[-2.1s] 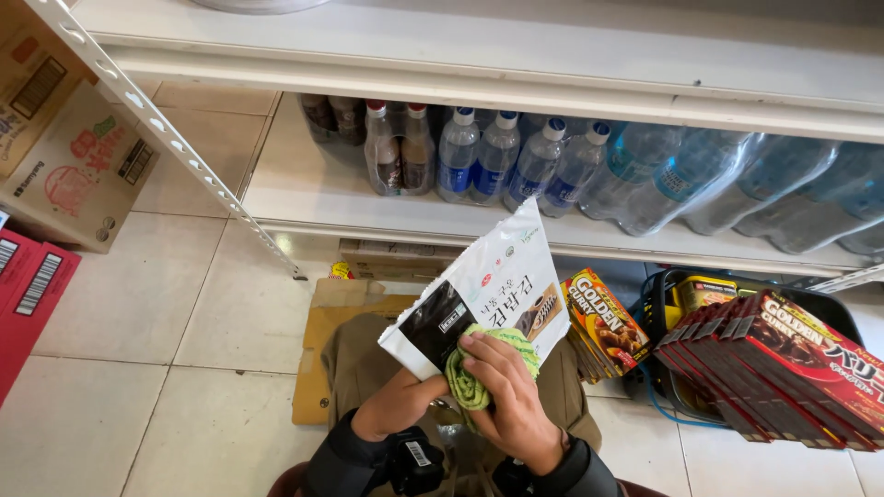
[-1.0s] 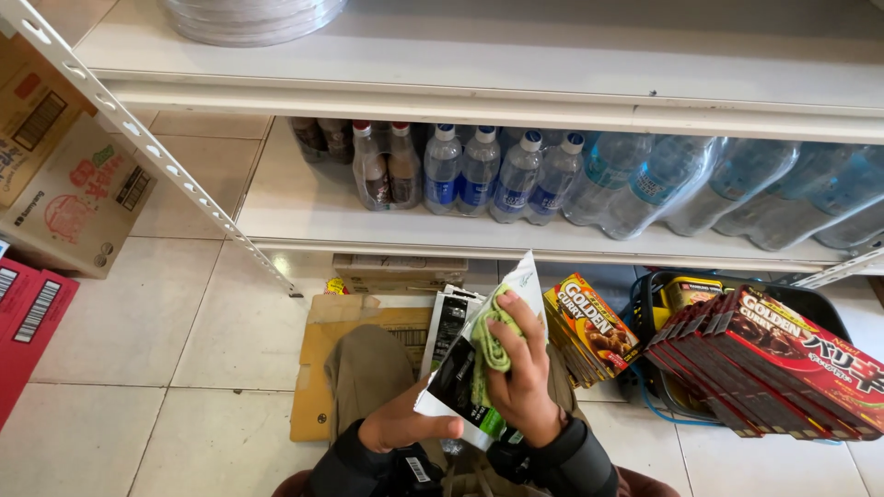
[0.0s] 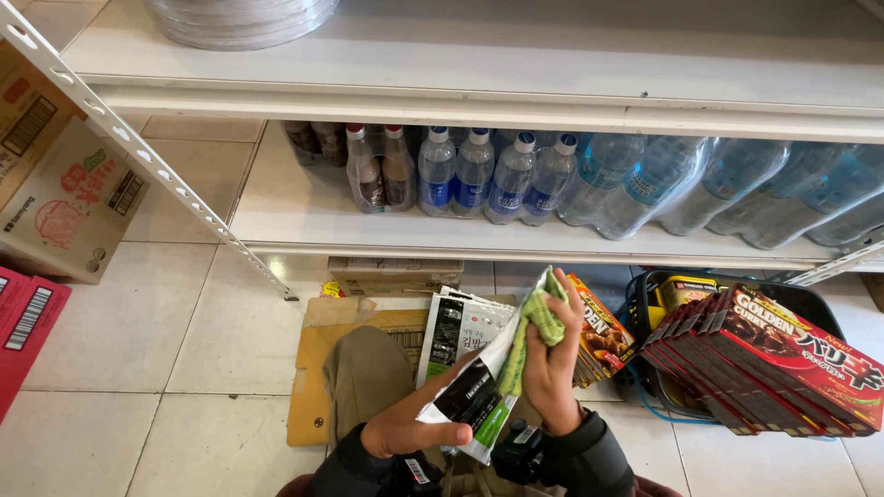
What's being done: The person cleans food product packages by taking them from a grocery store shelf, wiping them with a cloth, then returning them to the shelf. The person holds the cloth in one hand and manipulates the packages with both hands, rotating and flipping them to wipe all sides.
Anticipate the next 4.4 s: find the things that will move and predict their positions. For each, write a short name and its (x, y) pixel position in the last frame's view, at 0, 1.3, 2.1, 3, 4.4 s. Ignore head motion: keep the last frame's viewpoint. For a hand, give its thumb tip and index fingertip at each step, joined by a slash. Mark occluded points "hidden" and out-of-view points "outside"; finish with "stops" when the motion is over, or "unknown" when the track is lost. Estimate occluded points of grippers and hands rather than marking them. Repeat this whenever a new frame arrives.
green cleaning cloth: (536, 329) (500, 361) (498, 362) (543, 362) (509, 388)
white roasted seaweed packet: (486, 376) (536, 359) (477, 365) (461, 352) (459, 382)
left hand: (467, 430)/(480, 354) (462, 344)/(473, 331) (462, 344)/(472, 333) (404, 340)/(420, 334) (473, 377)/(476, 369)
right hand: (532, 323)/(545, 297) (491, 365)/(496, 331) (486, 369)/(487, 336) (526, 363)/(535, 337) (512, 403)/(491, 356)

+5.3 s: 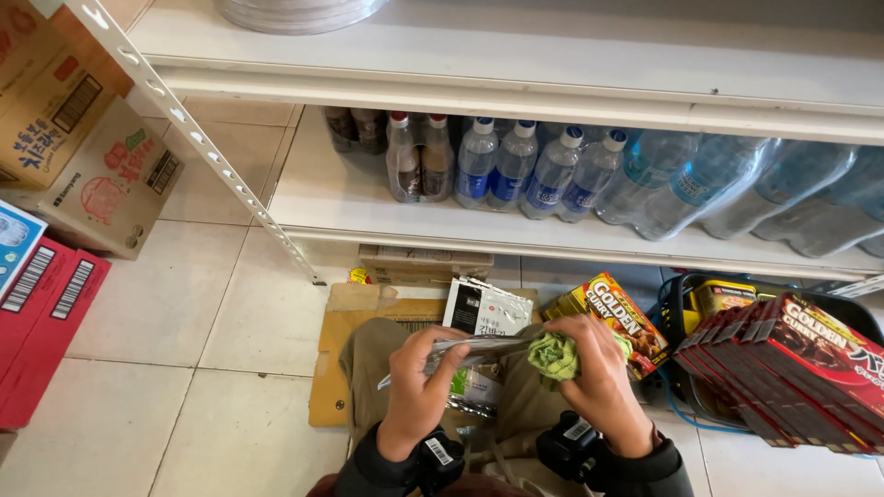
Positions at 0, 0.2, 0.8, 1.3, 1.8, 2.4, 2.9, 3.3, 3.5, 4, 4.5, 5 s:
green cleaning cloth: (558, 356) (561, 342) (517, 346) (600, 320) (588, 322) (542, 327) (614, 307) (612, 278) (570, 293) (530, 308) (621, 312) (511, 361)
white roasted seaweed packet: (481, 351) (473, 349) (471, 349) (484, 325) (489, 327) (491, 341) (504, 329) (519, 332) (526, 326) (517, 315) (501, 341) (481, 281)
left hand: (465, 346)/(462, 341) (444, 331)/(443, 332) (478, 339)/(480, 330) (445, 309)/(449, 307) (427, 284)/(415, 268) (486, 309)/(489, 306) (445, 326)/(447, 300) (462, 338)/(474, 323) (472, 335)/(485, 323) (456, 334)/(476, 330) (425, 309)/(434, 290) (434, 292)/(496, 298)
right hand: (563, 367)/(554, 327) (566, 351)/(557, 312) (521, 356)/(502, 309) (603, 324)/(611, 284) (576, 317)/(602, 253) (552, 340)/(531, 276) (612, 311)/(607, 262) (607, 278)/(626, 235) (541, 301)/(573, 262) (510, 321)/(533, 290) (598, 326)/(605, 283) (498, 389)/(507, 342)

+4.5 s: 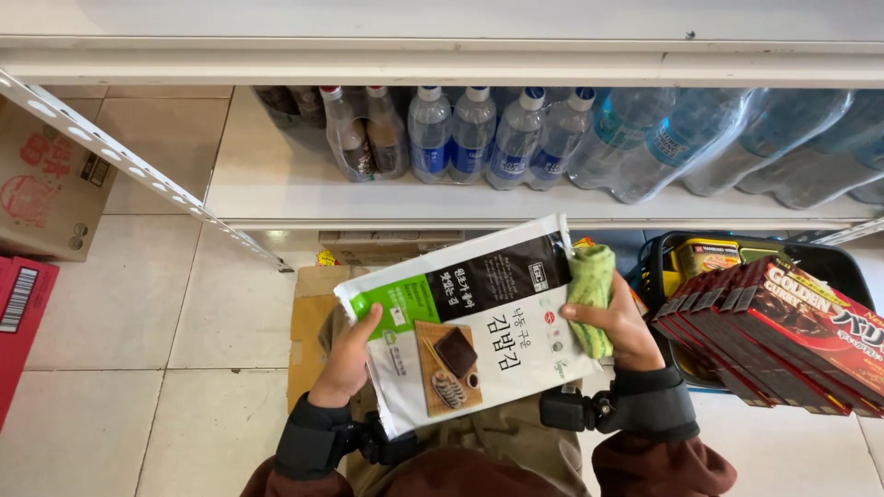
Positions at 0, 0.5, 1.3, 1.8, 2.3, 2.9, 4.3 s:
green cleaning cloth: (591, 293) (467, 371) (450, 346) (471, 321) (602, 236) (776, 173) (537, 312)
white roasted seaweed packet: (470, 326) (444, 264) (482, 279) (439, 279) (529, 314) (570, 155) outside
left hand: (380, 306)/(392, 281) (387, 289)/(459, 286) (409, 318)/(462, 314) (458, 380)/(469, 308) (443, 368)/(490, 340) (388, 235)/(379, 224) (386, 226)/(376, 216)
right hand: (568, 310)/(574, 261) (456, 400)/(461, 352) (444, 364)/(430, 334) (467, 340)/(460, 280) (590, 378)/(587, 315) (709, 200)/(737, 138) (538, 330)/(512, 268)

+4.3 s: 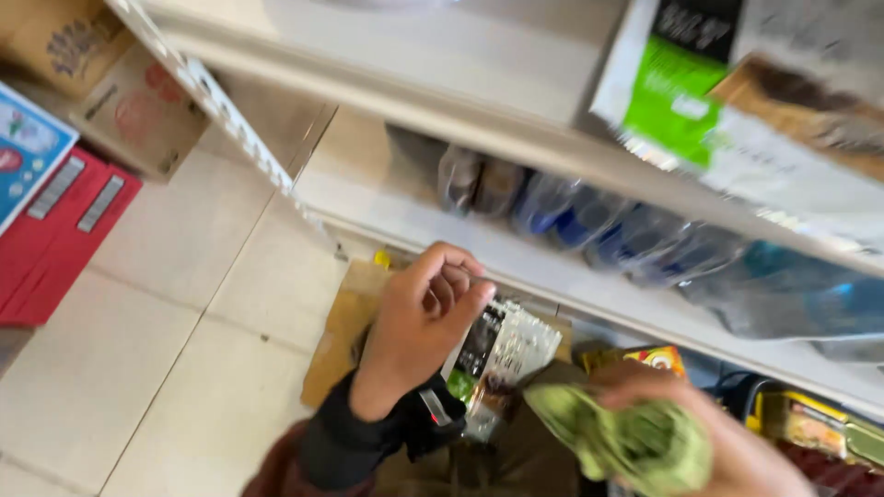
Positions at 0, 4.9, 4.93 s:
green cleaning cloth: (628, 439) (348, 363) (352, 367)
white roasted seaweed packet: (497, 362) (380, 284) (382, 289)
left hand: (491, 287)/(483, 271) (270, 389)/(335, 361) (270, 389)/(335, 361)
right hand: (623, 458)/(612, 377) (344, 400)/(327, 389) (346, 404)/(331, 393)

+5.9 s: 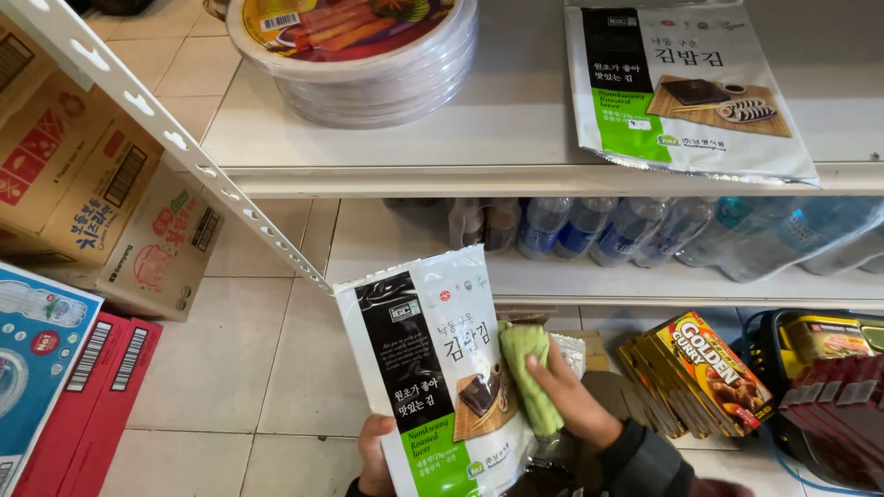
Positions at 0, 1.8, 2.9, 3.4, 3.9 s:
green cleaning cloth: (529, 376) (476, 386) (592, 414) (622, 402) (606, 396)
white roasted seaweed packet: (435, 380) hidden hidden (544, 393) (561, 408)
right hand: (526, 365)/(528, 332) (494, 429)/(456, 397) (594, 441)/(588, 405) (628, 434)/(618, 398) (610, 430)/(599, 401)

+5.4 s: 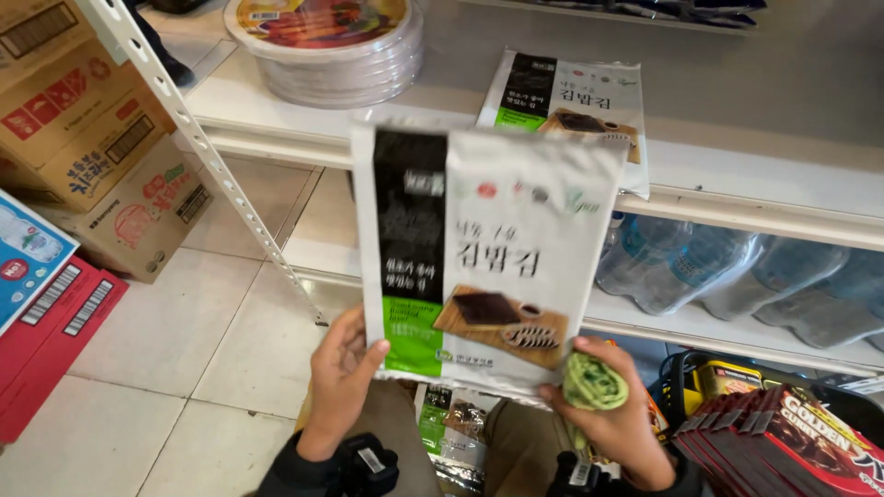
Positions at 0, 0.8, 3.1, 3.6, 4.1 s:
green cleaning cloth: (593, 385) (668, 160) hidden (516, 379) (499, 393)
white roasted seaweed packet: (486, 255) (572, 116) hidden hidden hidden
white roasted seaweed packet: (453, 435) (453, 435) (480, 388) (470, 407) (475, 391)
left hand: (385, 341)/(375, 307) (487, 126)/(489, 96) (446, 383)/(435, 385) (444, 417)/(423, 408) (462, 417)/(467, 396)
right hand: (545, 397)/(582, 341) (637, 162)/(670, 125) unknown

